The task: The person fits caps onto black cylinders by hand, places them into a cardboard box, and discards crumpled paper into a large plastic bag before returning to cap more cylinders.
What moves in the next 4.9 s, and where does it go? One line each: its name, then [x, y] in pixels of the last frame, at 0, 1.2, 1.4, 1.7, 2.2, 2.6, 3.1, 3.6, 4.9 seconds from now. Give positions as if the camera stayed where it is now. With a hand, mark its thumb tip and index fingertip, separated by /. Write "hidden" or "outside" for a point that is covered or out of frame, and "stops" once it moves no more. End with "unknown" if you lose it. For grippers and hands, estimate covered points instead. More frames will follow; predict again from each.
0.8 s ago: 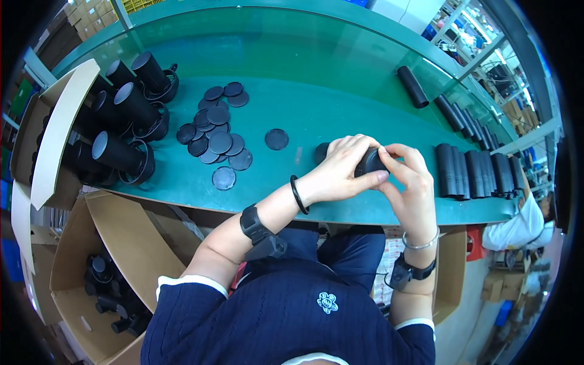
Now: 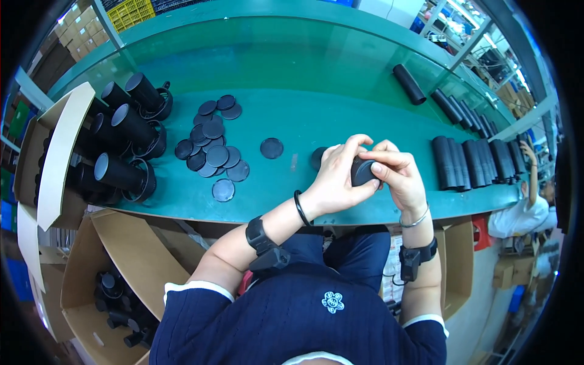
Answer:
black cylinder: [343, 165] [340, 162] [337, 157] [331, 180] [271, 191] [288, 171] [342, 179] [360, 158] [355, 168]
round black cap: [367, 172] [385, 178] [394, 176] [321, 137] [265, 133] stops
round black cap: [226, 102] [226, 102] [226, 102] [226, 102] [232, 102] [300, 104] [377, 160] [397, 162] [385, 173]
left hand: [375, 188]/[371, 143] [372, 187]/[373, 157] [376, 186]/[372, 146] [353, 212]/[345, 157] [281, 219]/[288, 166] [297, 186]/[294, 131] [363, 202]/[372, 160] [372, 179]/[373, 141] [392, 193]/[385, 158]
right hand: [372, 169]/[365, 155] [382, 185]/[381, 160] [401, 169]/[398, 145] [328, 130]/[317, 114] [237, 109]/[238, 87] [309, 121]/[319, 79] [397, 161]/[368, 137] [392, 183]/[400, 139] [391, 193]/[390, 161]

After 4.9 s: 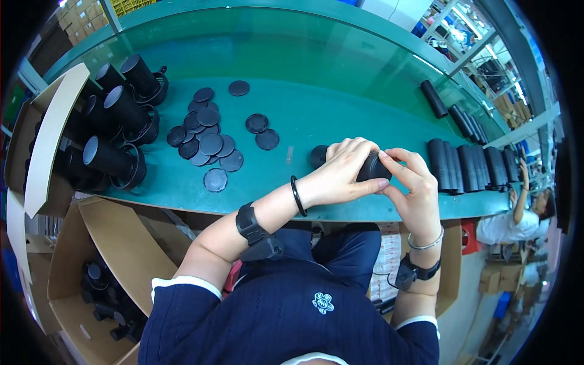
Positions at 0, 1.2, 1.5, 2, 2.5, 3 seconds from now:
black cylinder: [347, 162] [329, 150] [357, 160] [463, 163] stops
round black cap: [379, 166] [350, 145] hidden hidden hidden hidden
left hand: [384, 187]/[378, 153] [355, 152]/[354, 115] [339, 122]/[357, 117] [335, 140]/[339, 142] [386, 234]/[387, 237] [408, 281]/[406, 285]
right hand: [383, 187]/[384, 154] [356, 145]/[346, 130] [367, 198]/[390, 155] [463, 180]/[477, 174] [355, 323]/[365, 319] [362, 349]/[369, 346]

